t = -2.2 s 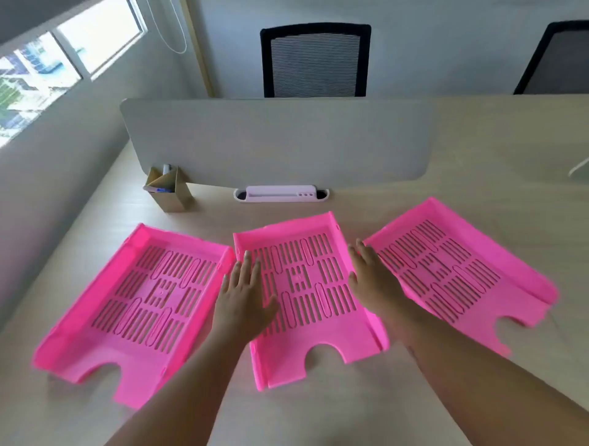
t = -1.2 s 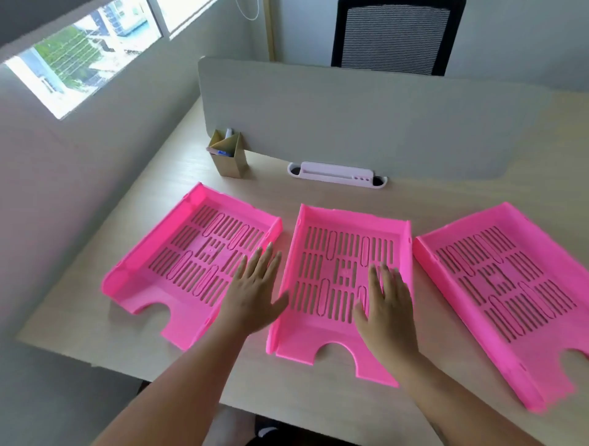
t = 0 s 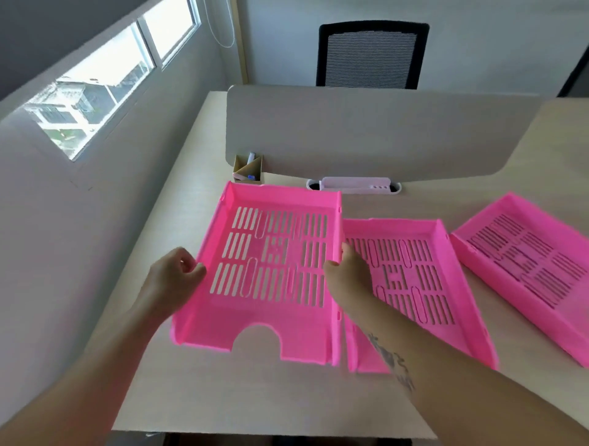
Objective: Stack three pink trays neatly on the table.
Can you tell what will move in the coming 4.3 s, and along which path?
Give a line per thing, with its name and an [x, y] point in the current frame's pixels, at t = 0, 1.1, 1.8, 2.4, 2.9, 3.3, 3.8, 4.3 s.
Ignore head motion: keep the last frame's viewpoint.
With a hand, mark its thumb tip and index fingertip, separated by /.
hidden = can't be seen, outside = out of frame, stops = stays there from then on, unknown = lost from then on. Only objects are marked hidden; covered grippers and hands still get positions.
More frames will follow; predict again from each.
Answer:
pink plastic tray: [269, 267] [408, 283] [409, 280] [399, 277] [386, 270] [392, 268] stops
left hand: [199, 265]/[194, 270] [353, 288]/[348, 297] [361, 285]/[378, 296] [354, 329]/[357, 314] [340, 328]/[340, 310] [393, 282]/[342, 263] [566, 296]/[515, 268] [547, 322]/[544, 308]
right hand: [333, 262]/[344, 241] [480, 274]/[470, 255] [491, 289]/[471, 295] [471, 330]/[467, 320] [457, 323]/[453, 318] [516, 299]/[513, 277] outside outside

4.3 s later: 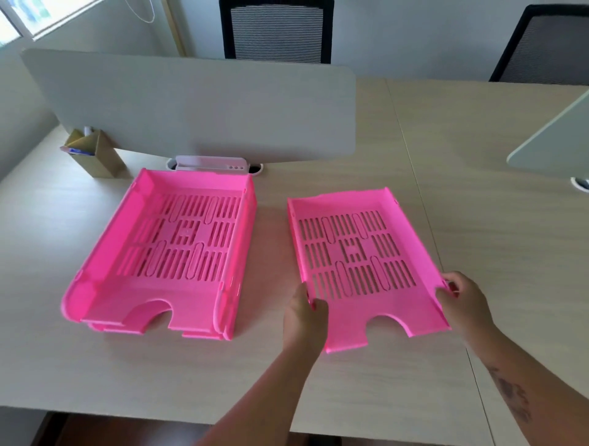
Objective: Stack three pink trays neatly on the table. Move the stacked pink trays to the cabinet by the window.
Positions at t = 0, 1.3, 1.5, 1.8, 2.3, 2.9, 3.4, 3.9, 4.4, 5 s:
pink plastic tray: [177, 246] [177, 246] [177, 246] [168, 301] [173, 290] [77, 281] outside hidden hidden hidden
pink plastic tray: [133, 328] [133, 328] [133, 328] [148, 313] [161, 305] [80, 299] outside hidden hidden hidden
pink plastic tray: [359, 263] [176, 227] [176, 226] [178, 226] [178, 217] [27, 188] outside hidden hidden hidden
left hand: [312, 307]/[320, 293] [71, 241]/[91, 250] [75, 248]/[93, 250] [81, 288]/[99, 277] [77, 268]/[106, 269] outside unknown
right hand: [442, 291]/[436, 284] [216, 267]/[221, 258] [209, 272]/[227, 249] [170, 291]/[222, 276] [184, 274]/[217, 267] [96, 233]/[117, 221] outside unknown

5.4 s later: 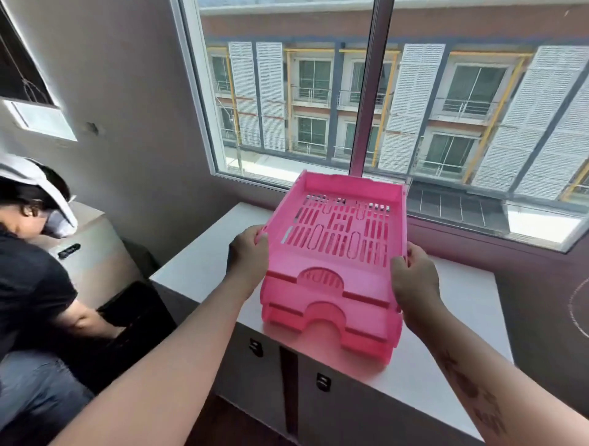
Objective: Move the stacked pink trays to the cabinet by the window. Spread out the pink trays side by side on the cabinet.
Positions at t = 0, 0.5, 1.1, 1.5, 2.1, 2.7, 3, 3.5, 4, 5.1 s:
pink plastic tray: [324, 296] [324, 296] [324, 296] [324, 296] [405, 261] [462, 314] [449, 315] [446, 306] [442, 296] [435, 294]
pink plastic tray: [323, 315] [323, 315] [323, 315] [323, 315] [323, 315] [331, 282] [330, 279] [332, 274] [335, 264] [317, 254]
pink plastic tray: [336, 237] [222, 225] [230, 250] [226, 248] [226, 248] [226, 248] [226, 248] [226, 248] [226, 248] [235, 233]
left hand: [259, 236]/[273, 244] [144, 230]/[153, 220] [173, 244]/[171, 235] [284, 239]/[281, 231] [348, 245]/[359, 243] [341, 312]/[332, 287] [336, 307]/[330, 282] [356, 327]/[354, 301] [358, 308]/[357, 288] [255, 265]/[260, 249]
right hand: [398, 259]/[384, 250] [253, 238]/[261, 229] [251, 246]/[267, 235] [366, 245]/[371, 241] [490, 294]/[479, 291] [555, 353]/[541, 347] [534, 346]/[522, 341] [405, 339]/[411, 318] [401, 327]/[409, 306] [303, 285]/[319, 271]

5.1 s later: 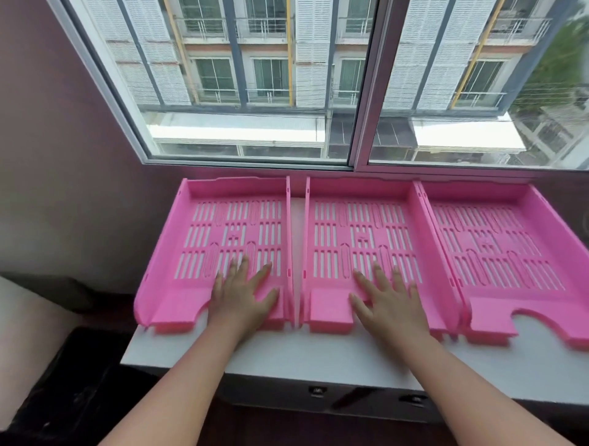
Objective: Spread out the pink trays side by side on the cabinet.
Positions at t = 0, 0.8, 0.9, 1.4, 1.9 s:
pink plastic tray: [493, 257] [493, 257] [493, 257] [499, 260] [505, 265]
pink plastic tray: [364, 251] [387, 253] [387, 253] [372, 255] [377, 263]
pink plastic tray: [230, 250] [263, 244] [263, 244] [252, 248] [253, 259]
left hand: [277, 287]/[268, 259] [328, 273]/[308, 253] [332, 282]/[307, 250] [303, 281]/[289, 247] [315, 291]/[289, 258]
right hand: [353, 295]/[356, 265] [447, 268]/[470, 239] [451, 278]/[481, 251] [440, 283]/[452, 262] [432, 306]/[447, 267]

